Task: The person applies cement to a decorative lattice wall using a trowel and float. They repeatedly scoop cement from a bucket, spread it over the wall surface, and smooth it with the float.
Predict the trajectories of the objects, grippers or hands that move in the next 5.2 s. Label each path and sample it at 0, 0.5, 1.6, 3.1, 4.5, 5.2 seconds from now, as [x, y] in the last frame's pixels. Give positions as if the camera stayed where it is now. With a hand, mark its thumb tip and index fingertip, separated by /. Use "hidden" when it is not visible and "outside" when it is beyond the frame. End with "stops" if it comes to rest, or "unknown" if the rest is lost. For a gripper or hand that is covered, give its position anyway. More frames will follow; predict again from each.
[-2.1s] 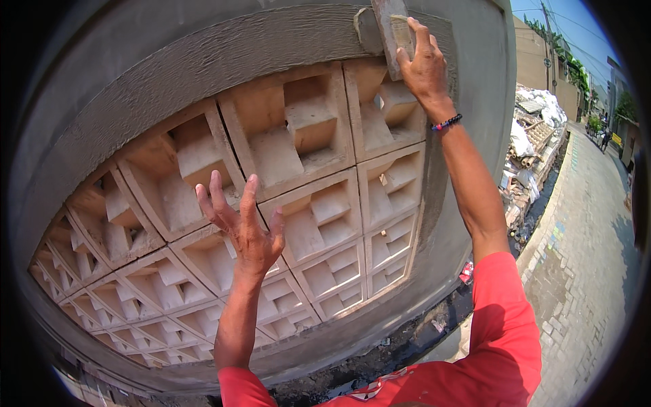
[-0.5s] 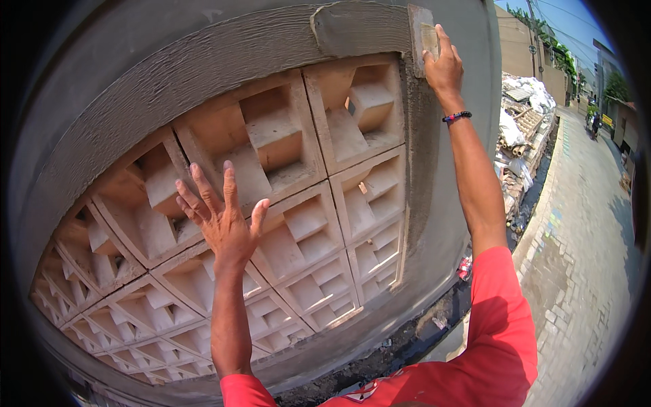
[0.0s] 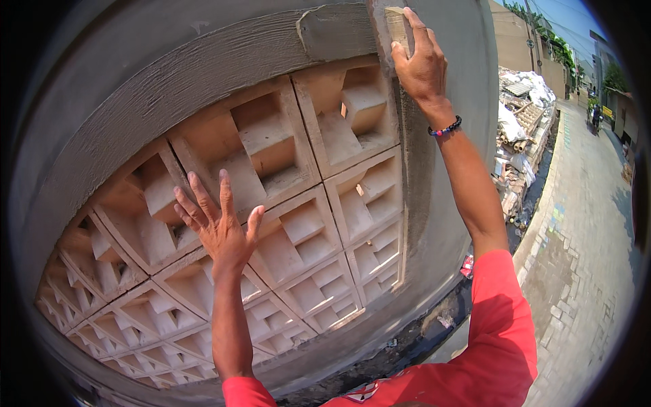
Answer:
rectangular plastering float with wooden handle: [392, 34] [433, 46] [425, 126] [143, 144] [163, 118] [341, 33]
right hand: [398, 45]/[407, 12] [438, 56]/[448, 33] [447, 129]/[432, 111] [166, 159]/[155, 119] [191, 142]/[188, 88] [348, 44]/[368, 17]

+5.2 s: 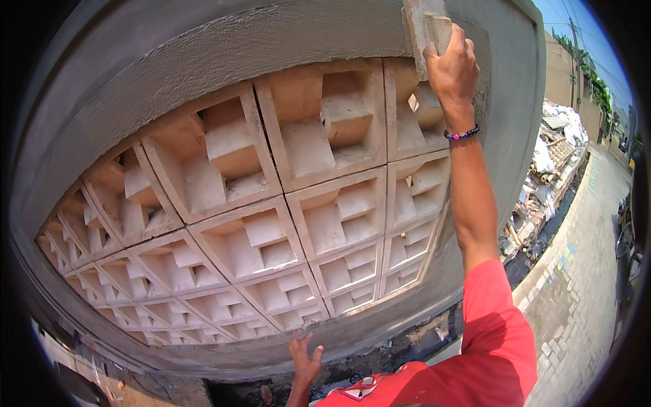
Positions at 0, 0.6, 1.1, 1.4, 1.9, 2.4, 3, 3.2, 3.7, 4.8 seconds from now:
rectangular plastering float with wooden handle: [427, 36] [486, 55] [503, 65] [460, 49] [339, 40] [143, 98] [99, 115] [96, 140] [99, 135] [205, 66]
left hand: [320, 349]/[310, 335] [327, 348]/[317, 334] [335, 347]/[326, 333] [339, 349]/[329, 334] [321, 358]/[309, 344] [302, 367]/[287, 356] [282, 379]/[267, 370] [284, 373]/[270, 363] [282, 378]/[267, 369] [295, 362]/[283, 349]
right hand: [432, 47]/[453, 29] [489, 64]/[506, 55] [505, 68]/[508, 59] [465, 55]/[476, 42] [350, 42]/[377, 19] [147, 106]/[158, 69] [109, 111]/[102, 84] [112, 151]/[106, 130] [109, 139]/[111, 101] [210, 63]/[215, 28]

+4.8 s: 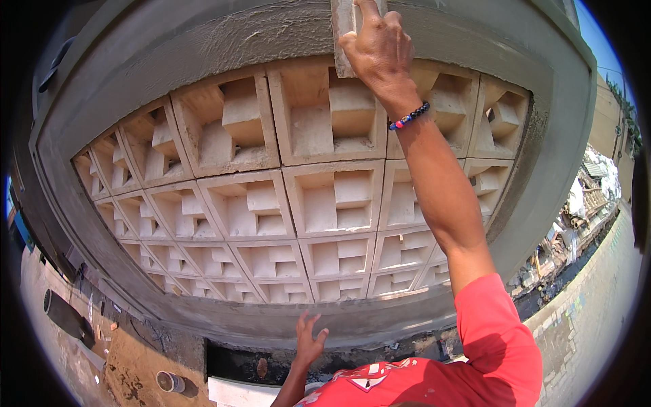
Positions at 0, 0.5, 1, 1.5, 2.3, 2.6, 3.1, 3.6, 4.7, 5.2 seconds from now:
rectangular plastering float with wooden handle: [351, 31] [488, 56] [555, 105] [541, 87] [264, 48] [161, 97] [258, 87] [540, 127] [535, 157] [525, 149]
left hand: [327, 332]/[318, 317] [339, 330]/[332, 314] [354, 328]/[348, 313] [367, 323]/[360, 307] [332, 337]/[321, 324] [306, 350]/[292, 339] [303, 354]/[290, 344] [326, 331]/[320, 316] [380, 308]/[376, 293] [378, 315]/[373, 299]
right hand: [358, 30]/[367, 4] [487, 60]/[499, 38] [556, 104]/[568, 94] [545, 88]/[552, 80] [268, 43]/[278, 18] [169, 103]/[176, 83] [290, 84]/[259, 81] [555, 143]/[545, 127] [547, 167]/[540, 152] [537, 155]/[528, 145]

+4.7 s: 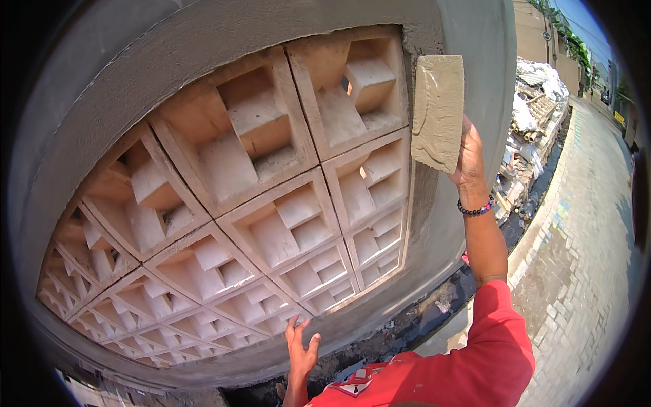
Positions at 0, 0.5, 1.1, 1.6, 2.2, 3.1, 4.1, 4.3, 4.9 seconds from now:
rectangular plastering float with wooden handle: [437, 112] [422, 104] [414, 90] [417, 91] [416, 86] [409, 78] [339, 92] [310, 103] [204, 114]
left hand: [317, 337]/[307, 322] [317, 344]/[306, 330] [316, 344]/[304, 330] [315, 343]/[303, 328] [313, 343]/[302, 329] [309, 347]/[298, 333] [297, 364]/[284, 351] [295, 365]/[282, 353] [289, 372]/[274, 361]
right hand: [460, 119]/[444, 101] [441, 107]/[426, 96] [434, 94]/[418, 83] [437, 99]/[422, 83] [435, 100]/[423, 81] [425, 87]/[414, 71] [358, 106]/[341, 87] [340, 111]/[318, 93] [249, 117]/[208, 114]

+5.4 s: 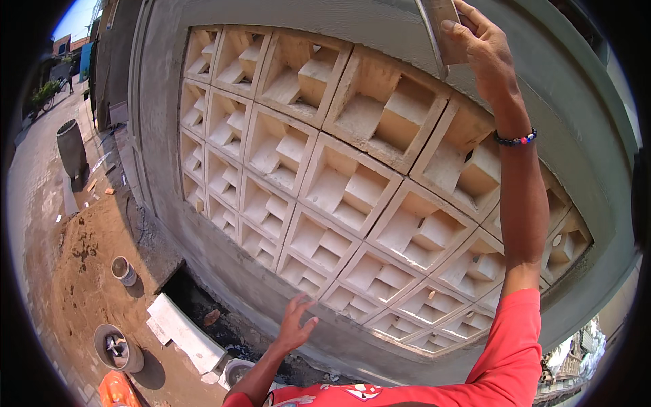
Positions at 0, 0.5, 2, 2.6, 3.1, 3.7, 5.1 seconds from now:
rectangular plastering float with wooden handle: [441, 28] [307, 16] [257, 25] [324, 13] [427, 56] [562, 157] [601, 242]
left hand: [317, 321]/[314, 304] [278, 330]/[271, 316] [245, 336]/[235, 324] [267, 331]/[259, 316] [285, 329]/[279, 315] [322, 326]/[322, 312] [352, 335]/[356, 320]
right hand: [451, 22]/[448, 11] [309, 13]/[321, 7] [265, 16]/[268, 1] outside [439, 38]/[418, 35] [576, 165]/[567, 160] [601, 244]/[608, 252]

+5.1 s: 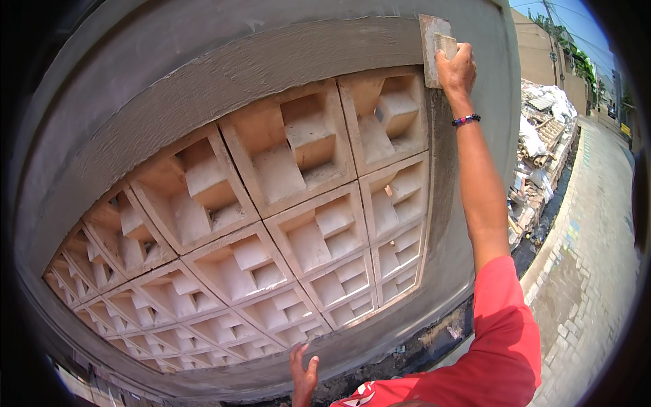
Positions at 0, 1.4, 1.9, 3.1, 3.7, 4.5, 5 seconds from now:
rectangular plastering float with wooden handle: [437, 51] [437, 12] outside [481, 75] [440, 94] [445, 56] [448, 150]
left hand: [317, 359]/[307, 347] [323, 358]/[312, 347] [322, 359]/[311, 347] [328, 360]/[318, 347] [341, 352]/[331, 340] [348, 345]/[337, 333] [351, 339]/[340, 326]
right hand: [440, 52]/[457, 48] outside outside [493, 75]/[482, 71] [447, 96]/[458, 88] [454, 48]/[443, 32] [463, 159]/[456, 144]

